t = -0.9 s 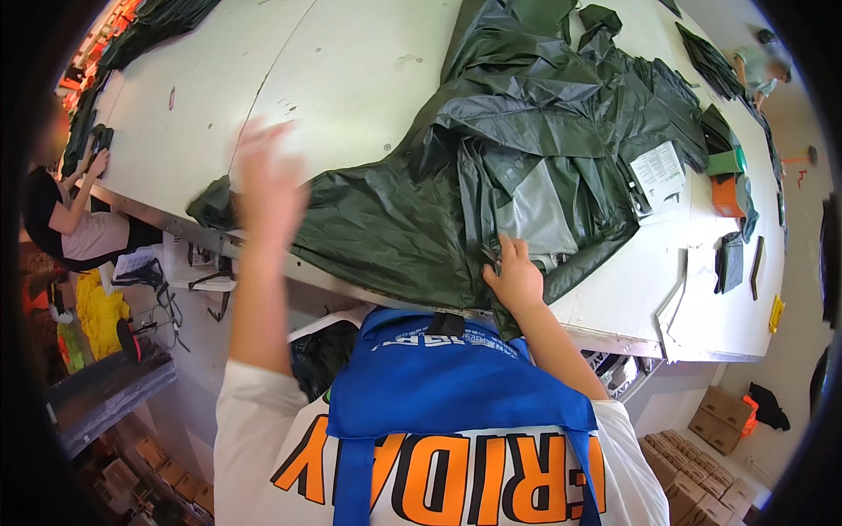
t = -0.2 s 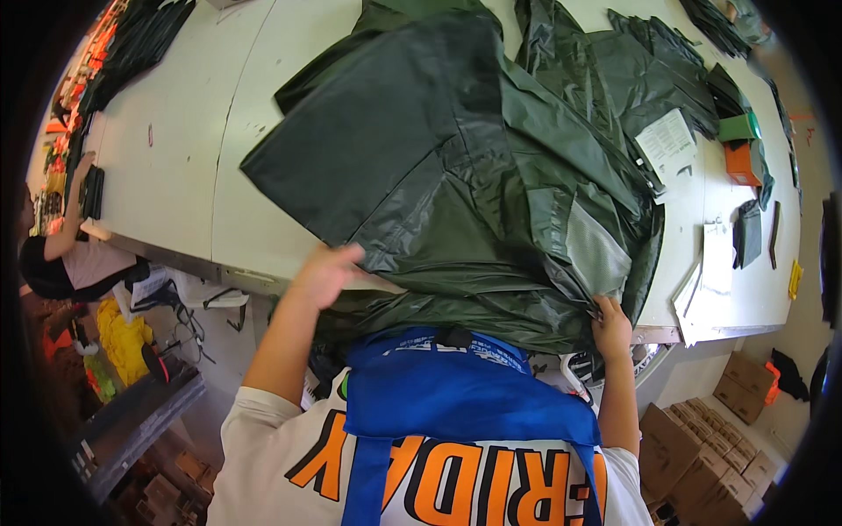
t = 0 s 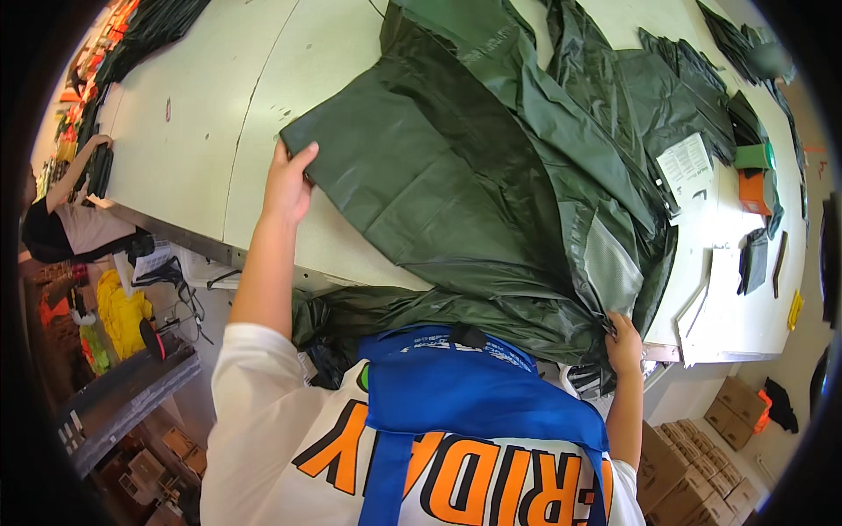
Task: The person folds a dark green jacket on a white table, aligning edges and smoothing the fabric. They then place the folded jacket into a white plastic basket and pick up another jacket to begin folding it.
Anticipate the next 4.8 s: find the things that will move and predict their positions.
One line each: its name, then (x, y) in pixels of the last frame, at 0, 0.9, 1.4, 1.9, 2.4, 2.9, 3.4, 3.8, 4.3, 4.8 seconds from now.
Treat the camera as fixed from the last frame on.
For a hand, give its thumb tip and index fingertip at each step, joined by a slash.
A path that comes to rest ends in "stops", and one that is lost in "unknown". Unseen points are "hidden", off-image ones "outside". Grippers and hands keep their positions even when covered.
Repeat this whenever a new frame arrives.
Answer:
dark green jacket: (493, 191) (463, 177) (454, 192) (438, 186) (412, 171) (419, 174) (441, 185) (417, 207) (391, 214) (372, 193)
small metal thread snips: (610, 325) (549, 163) (528, 206) (532, 203) (440, 178) (480, 154) (489, 170) (505, 208) (514, 258) (472, 241)
left hand: (312, 148)/(304, 129) (277, 190)/(269, 187) (353, 149)/(346, 140) (352, 162)/(344, 159) (380, 199)/(375, 198) (385, 224)/(373, 226) (313, 159)/(304, 143) (288, 232)/(288, 238) (272, 208)/(279, 213) (277, 217)/(280, 227)
right hand: (612, 335)/(610, 314) (529, 169)/(537, 164) (513, 213)/(516, 204) (515, 215)/(514, 204) (435, 198)/(447, 166) (470, 161)/(485, 137) (468, 184)/(476, 151) (506, 220)/(487, 205) (518, 264)/(493, 253) (462, 260)/(456, 235)

